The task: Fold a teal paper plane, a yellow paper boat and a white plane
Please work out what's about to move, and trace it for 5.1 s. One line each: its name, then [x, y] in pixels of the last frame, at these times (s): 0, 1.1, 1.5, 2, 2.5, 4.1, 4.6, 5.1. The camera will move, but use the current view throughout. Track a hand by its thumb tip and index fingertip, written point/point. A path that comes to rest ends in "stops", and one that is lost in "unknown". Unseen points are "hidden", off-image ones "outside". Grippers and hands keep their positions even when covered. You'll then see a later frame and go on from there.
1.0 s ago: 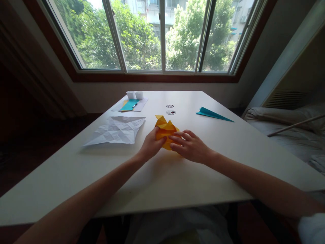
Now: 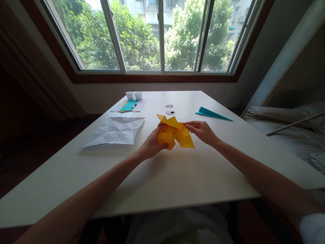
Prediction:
yellow origami paper: [175, 134] [186, 144] [186, 141] [188, 144] [182, 133] [130, 129] [129, 129] [127, 130]
left hand: [169, 144]/[169, 126] [169, 153]/[172, 129] [168, 143]/[170, 130] [169, 143]/[172, 134] [159, 138]/[164, 129] unknown
right hand: [186, 127]/[182, 125] [188, 127]/[188, 132] [190, 129]/[188, 129] [188, 126]/[190, 129] [194, 122]/[195, 123] [146, 128]/[147, 127] [148, 132]/[150, 121] [214, 115]/[214, 111]

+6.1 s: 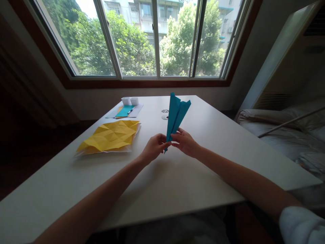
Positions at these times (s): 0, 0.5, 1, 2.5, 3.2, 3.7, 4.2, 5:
teal origami paper (plane): [176, 117] [178, 120] [184, 116] [176, 135] [183, 147] [184, 149] [187, 157] [181, 161]
left hand: [174, 143]/[169, 141] [173, 137]/[171, 137] [178, 142]/[174, 139] [164, 139]/[161, 137] [171, 148]/[171, 147] [168, 139]/[167, 143] [169, 149]/[169, 145] [159, 141]/[156, 139]
right hand: [172, 135]/[171, 130] [175, 133]/[176, 131] [178, 132]/[183, 127] [173, 142]/[170, 143] [177, 144]/[170, 136] [177, 144]/[168, 137] [177, 138]/[175, 137] [186, 123]/[184, 122]

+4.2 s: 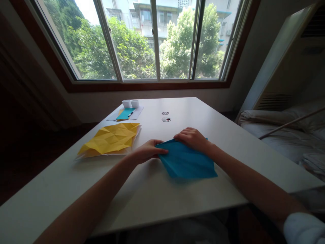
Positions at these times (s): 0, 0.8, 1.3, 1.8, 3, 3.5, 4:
teal origami paper (plane): [186, 159] [181, 163] [169, 155] [173, 152] [103, 130] [114, 142] [113, 142]
left hand: [169, 152]/[169, 148] [159, 144]/[156, 142] [149, 133]/[148, 126] [148, 131]/[151, 129] [98, 123]/[100, 122] [108, 140]/[110, 134] unknown
right hand: [177, 141]/[175, 140] [185, 126]/[183, 125] [178, 137]/[176, 126] [182, 130]/[179, 126] [125, 127]/[125, 116] [128, 139]/[129, 133] [126, 144]/[132, 130]

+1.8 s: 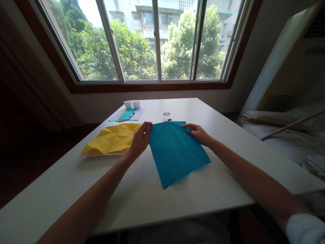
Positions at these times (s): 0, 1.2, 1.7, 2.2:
teal origami paper (plane): [176, 151] [108, 129] [118, 141] [117, 141]
left hand: [152, 130]/[155, 128] [102, 122]/[104, 121] [112, 139]/[113, 133] unknown
right hand: [185, 130]/[181, 125] [129, 126]/[129, 116] [131, 139]/[132, 133] [130, 143]/[135, 129]

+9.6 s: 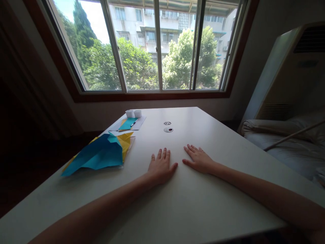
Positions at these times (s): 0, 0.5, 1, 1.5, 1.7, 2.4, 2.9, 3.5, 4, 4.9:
teal origami paper (plane): [99, 153] [99, 153] [99, 153] [99, 153] [99, 153] [105, 154] [128, 157] [156, 161] [165, 173] [181, 180]

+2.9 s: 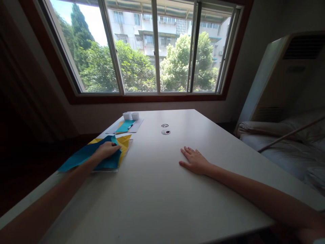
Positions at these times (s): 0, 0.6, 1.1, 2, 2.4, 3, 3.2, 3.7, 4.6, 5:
teal origami paper (plane): [125, 160] [153, 164] [161, 176] [178, 183] [178, 182] [177, 177] [169, 176] [180, 171] [176, 168] [176, 169]

